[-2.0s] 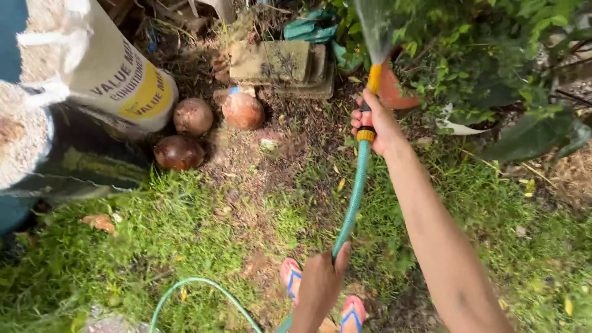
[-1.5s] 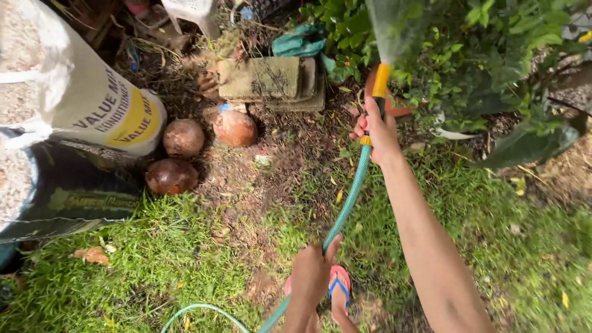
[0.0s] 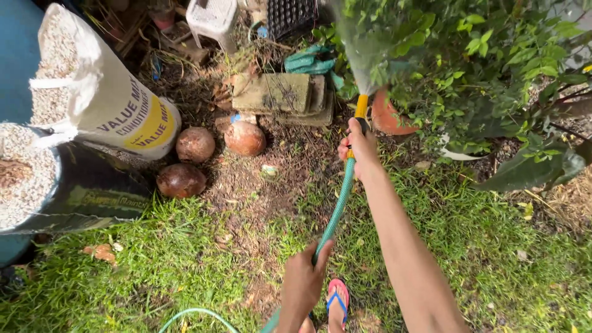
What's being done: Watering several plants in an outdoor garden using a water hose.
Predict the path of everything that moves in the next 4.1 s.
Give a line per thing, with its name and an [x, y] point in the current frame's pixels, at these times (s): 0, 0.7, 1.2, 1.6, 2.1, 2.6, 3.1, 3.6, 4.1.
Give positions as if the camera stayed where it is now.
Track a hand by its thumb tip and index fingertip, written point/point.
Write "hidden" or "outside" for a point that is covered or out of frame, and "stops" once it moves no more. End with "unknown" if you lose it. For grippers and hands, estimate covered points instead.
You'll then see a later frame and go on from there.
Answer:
green garden hose with yellow spray nozzle: [348, 181] [305, 157] [303, 139] [306, 148] [314, 138] [314, 144] [313, 141] [309, 140] [330, 173]
left hand: [329, 243]/[324, 260] [300, 224]/[308, 239] [300, 204]/[302, 228] [309, 201]/[312, 229] [310, 191]/[310, 223] [313, 196]/[310, 226] [311, 194]/[311, 224] [308, 196]/[308, 227] [321, 220]/[316, 247]
right hand: [350, 118]/[349, 131] [308, 77]/[304, 102] [304, 59]/[303, 85] [300, 67]/[300, 89] [312, 59]/[312, 87] [316, 51]/[300, 67] [307, 51]/[302, 70] [303, 56]/[299, 75] [333, 108]/[331, 121]

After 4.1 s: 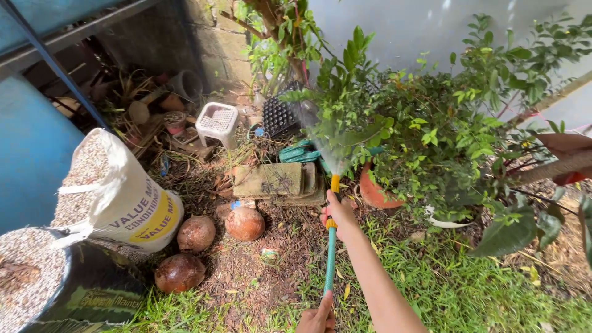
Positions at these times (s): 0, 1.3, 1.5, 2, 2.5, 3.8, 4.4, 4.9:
green garden hose with yellow spray nozzle: [331, 245] [380, 234] [373, 260] [377, 244] [436, 234] [455, 236] [423, 249] [418, 251]
left hand: [328, 293]/[326, 322] [373, 284]/[370, 319] [368, 308]/outside [372, 295]/[369, 323] [423, 284]/[411, 321] [427, 289]/[413, 312] [412, 291]/[401, 318] [410, 287]/[405, 317]
right hand: [327, 190]/[327, 200] [383, 176]/[377, 187] [372, 207]/[368, 219] [377, 185]/[374, 198] [454, 168]/[445, 181] [484, 172]/[471, 183] [433, 198]/[429, 212] [416, 205]/[413, 216]

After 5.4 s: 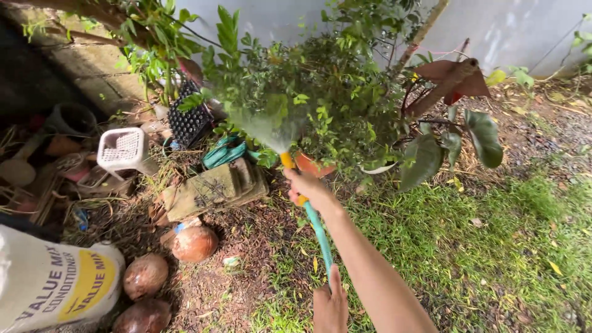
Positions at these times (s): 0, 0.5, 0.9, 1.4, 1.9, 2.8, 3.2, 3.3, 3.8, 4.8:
green garden hose with yellow spray nozzle: [316, 224] [358, 232] [411, 236] [409, 264] [387, 253] [489, 217] [475, 233] [486, 237] [565, 229] outside
left hand: [334, 269]/[341, 303] [359, 275]/[357, 313] [404, 286]/[392, 322] [401, 302]/[392, 332] [391, 301]/[389, 327] [507, 259]/[509, 287] [512, 278]/[527, 305] [522, 281]/[534, 306] outside outside
right hand: [287, 172]/[292, 182] [349, 178]/[350, 194] [416, 176]/[411, 186] [411, 216]/[407, 226] [380, 198]/[379, 211] [461, 170]/[458, 180] [432, 183]/[434, 195] [442, 186]/[444, 199] [512, 175]/[519, 191] outside

